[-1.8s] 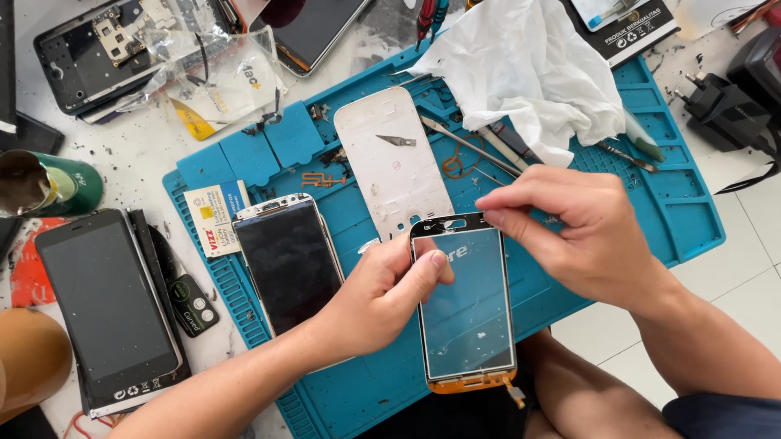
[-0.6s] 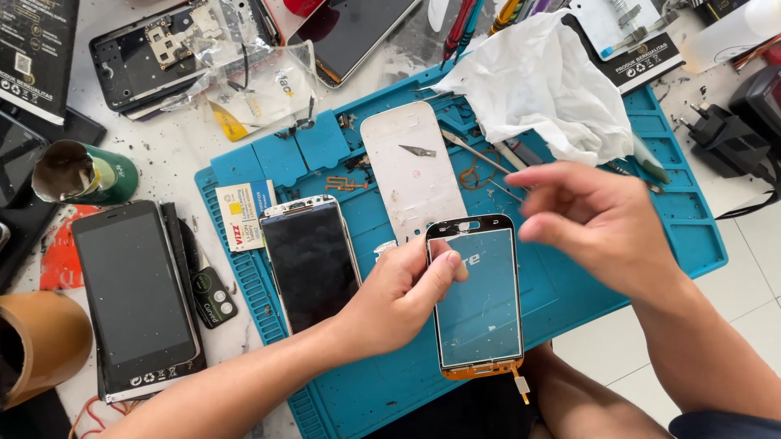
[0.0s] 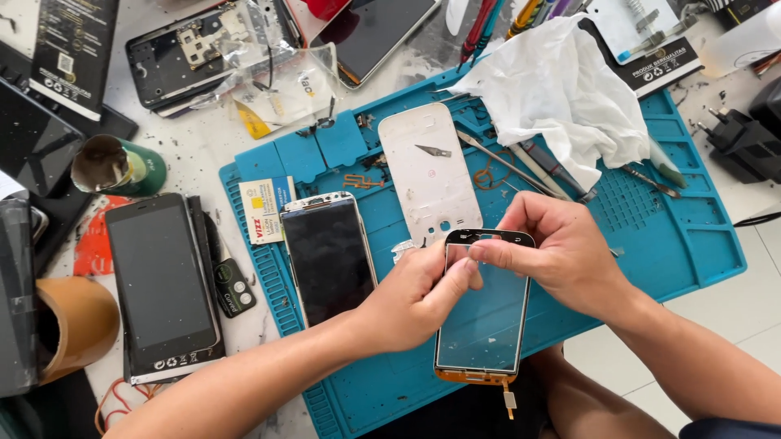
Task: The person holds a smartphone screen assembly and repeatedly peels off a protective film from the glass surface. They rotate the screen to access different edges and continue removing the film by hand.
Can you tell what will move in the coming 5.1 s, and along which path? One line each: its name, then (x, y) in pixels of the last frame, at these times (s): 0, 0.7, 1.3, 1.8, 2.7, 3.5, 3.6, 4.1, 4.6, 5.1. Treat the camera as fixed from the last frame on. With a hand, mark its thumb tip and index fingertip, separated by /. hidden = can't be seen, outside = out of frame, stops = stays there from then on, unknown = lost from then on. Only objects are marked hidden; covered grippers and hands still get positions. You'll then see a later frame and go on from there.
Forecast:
clear phone touchscreen glass with black border and orange flex cable: (484, 306) (480, 305) (476, 305) (488, 306) (488, 299) (479, 293) stops
left hand: (472, 263)/(479, 285) (470, 258)/(476, 283) (468, 249)/(476, 284) (480, 284)/(470, 295) (484, 274)/(474, 290) (478, 264)/(469, 278) stops
right hand: (477, 248)/(511, 247) (488, 257)/(492, 243) (516, 269)/(487, 235) (482, 243)/(495, 253) (494, 219)/(505, 261) (487, 245)/(478, 230) (482, 239)/(483, 235) (494, 237)/(478, 224) (506, 213)/(481, 219) (476, 232)/(486, 217)

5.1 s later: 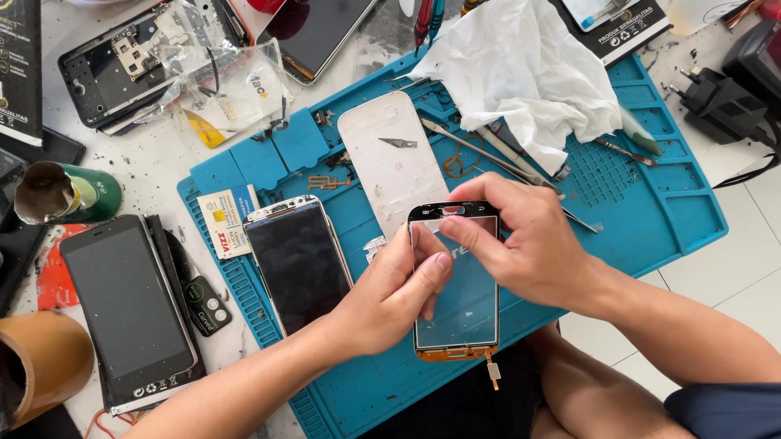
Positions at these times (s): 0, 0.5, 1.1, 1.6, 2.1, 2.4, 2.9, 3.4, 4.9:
clear phone touchscreen glass with black border and orange flex cable: (455, 280) (457, 282) (459, 279) (457, 275) (454, 268) (453, 270) (450, 264) (456, 266) (457, 276)
left hand: (446, 256)/(439, 269) (447, 255)/(445, 271) (451, 256)/(449, 270) (444, 254)/(441, 266) (436, 244)/(435, 259) (437, 249)/(437, 263) (433, 246)/(436, 260) (437, 248)/(440, 259) (446, 254)/(446, 268)
right hand: (445, 223)/(455, 206) (497, 166)/(490, 174) (454, 242)/(458, 206) (489, 339)/(445, 241) (511, 262)/(479, 145) (511, 277)/(469, 169) (512, 343)/(466, 205) (499, 224)/(489, 170) (490, 191)/(482, 141)

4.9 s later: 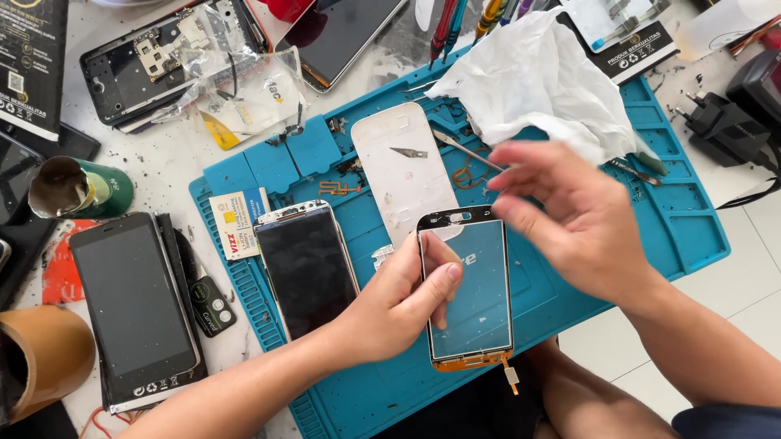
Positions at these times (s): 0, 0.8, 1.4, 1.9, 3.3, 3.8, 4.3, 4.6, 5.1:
right hand: (501, 206)/(496, 156) (473, 185)/(470, 207) (481, 229)/(472, 226) (494, 206)/(481, 211) (483, 242)/(454, 210) (487, 233)/(484, 213) (510, 233)/(488, 161) (482, 263)/(464, 217) (483, 255)/(550, 256)

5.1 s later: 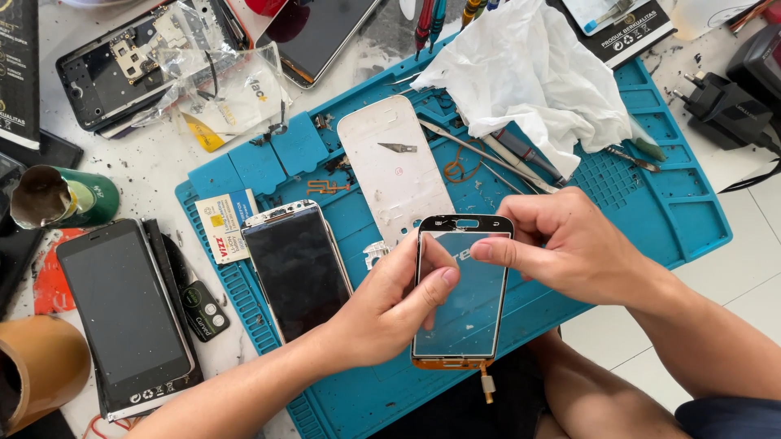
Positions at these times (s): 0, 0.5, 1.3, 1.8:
right hand: (476, 249)/(544, 249) (486, 237)/(480, 255) (499, 259)/(455, 202) (490, 257)/(452, 229)

